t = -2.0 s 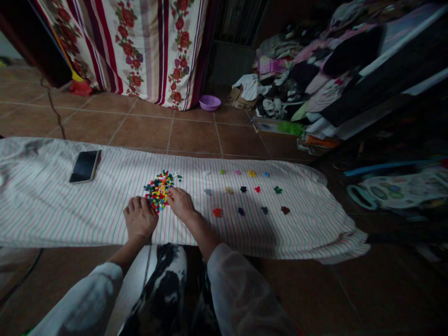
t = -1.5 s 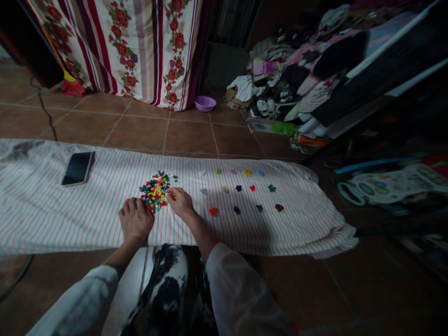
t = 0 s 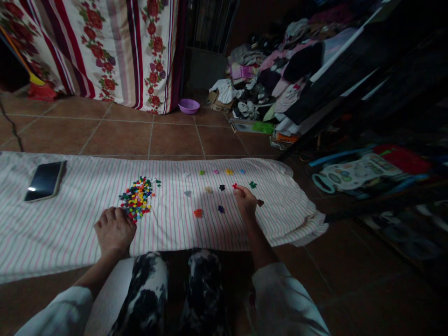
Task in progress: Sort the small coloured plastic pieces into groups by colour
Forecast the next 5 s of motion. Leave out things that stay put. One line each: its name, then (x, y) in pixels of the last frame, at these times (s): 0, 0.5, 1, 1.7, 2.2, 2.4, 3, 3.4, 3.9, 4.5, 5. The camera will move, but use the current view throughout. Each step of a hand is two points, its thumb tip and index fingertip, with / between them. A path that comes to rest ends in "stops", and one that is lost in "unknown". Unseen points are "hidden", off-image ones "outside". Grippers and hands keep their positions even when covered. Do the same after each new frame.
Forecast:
right hand: (238, 191)/(235, 187) (242, 188)/(240, 187) (241, 187)/(237, 186) (235, 191)/(236, 185) (234, 188)/(234, 183) (235, 187)/(234, 184) (237, 180)/(238, 175) (191, 186)/(185, 180) (147, 206)/(139, 202) (143, 205)/(137, 203) (144, 207)/(142, 205)

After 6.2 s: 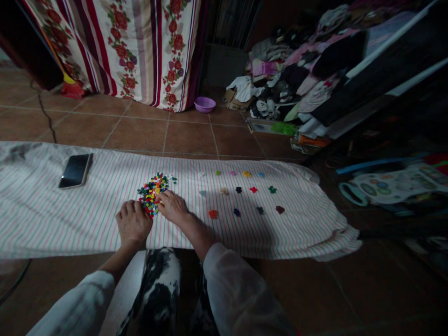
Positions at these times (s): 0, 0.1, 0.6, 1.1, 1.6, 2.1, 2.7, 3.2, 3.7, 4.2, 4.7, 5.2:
small red plastic piece: hidden hidden (157, 200) (163, 195) (166, 195) (202, 193) (255, 188) (254, 188) (252, 189) (252, 190) (252, 190) hidden
right hand: (159, 203)/(157, 202) (159, 203)/(157, 203) (159, 202)/(156, 202) (165, 199)/(162, 195) (168, 199)/(166, 196) (204, 195)/(202, 193) (257, 188)/(254, 186) (257, 187)/(252, 185) (254, 189)/(249, 187) (251, 191)/(246, 188) (252, 190)/(248, 187) (249, 183)/(245, 178)

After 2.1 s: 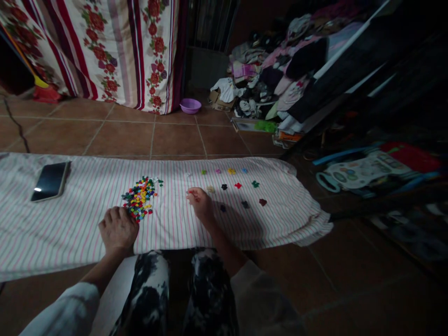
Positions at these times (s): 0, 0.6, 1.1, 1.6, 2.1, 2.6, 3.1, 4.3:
small red plastic piece: (188, 192) (239, 183) (238, 184) (237, 185) (236, 185) (237, 185) hidden hidden
right hand: (190, 194)/(188, 192) (240, 183)/(238, 182) (241, 183)/(237, 181) (239, 184)/(234, 183) (236, 186)/(232, 184) (237, 186)/(233, 183) (232, 179)/(229, 174) (149, 213)/(148, 211)

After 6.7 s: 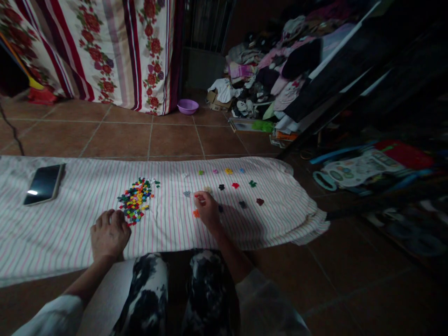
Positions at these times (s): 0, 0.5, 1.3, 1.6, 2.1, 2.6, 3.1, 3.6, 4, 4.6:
small red plastic piece: (195, 196) (228, 190) (239, 187) (239, 186) (238, 187) (237, 185) hidden hidden hidden hidden
right hand: (196, 198)/(194, 197) (230, 192)/(229, 190) (242, 189)/(239, 187) (241, 189)/(238, 186) (240, 190)/(238, 187) (242, 187)/(239, 185) (190, 191)/(184, 189) (156, 199)/(152, 194) (156, 202)/(145, 190) (155, 206)/(139, 198)

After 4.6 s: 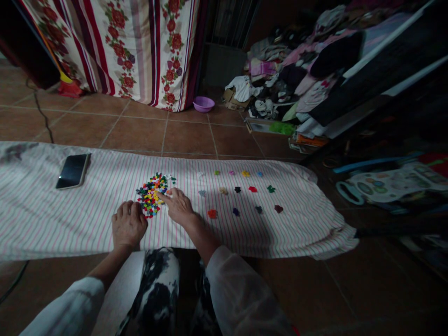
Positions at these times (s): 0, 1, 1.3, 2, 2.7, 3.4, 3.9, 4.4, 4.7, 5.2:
small red plastic piece: hidden hidden hidden (153, 202) (157, 196) (235, 185) (259, 189) stops
right hand: (171, 203)/(156, 192) (165, 208)/(153, 201) (162, 207)/(154, 200) (152, 202)/(153, 198) (157, 200)/(154, 196) (236, 189)/(235, 185) (263, 190)/(259, 189) (259, 191)/(254, 188) (259, 191)/(255, 187) (250, 191)/(253, 185)

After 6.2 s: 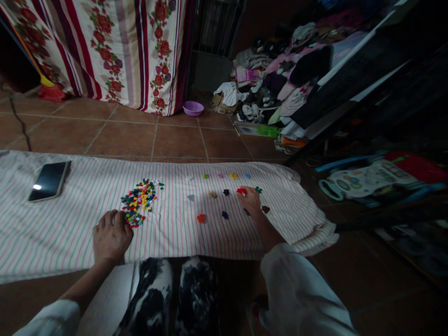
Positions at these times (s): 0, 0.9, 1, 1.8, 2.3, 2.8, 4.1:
right hand: (238, 193)/(240, 189) (239, 192)/(238, 188) (240, 190)/(239, 186) (155, 212)/(149, 208) (144, 207)/(141, 204) (140, 203)/(142, 200) (147, 208)/(148, 206)

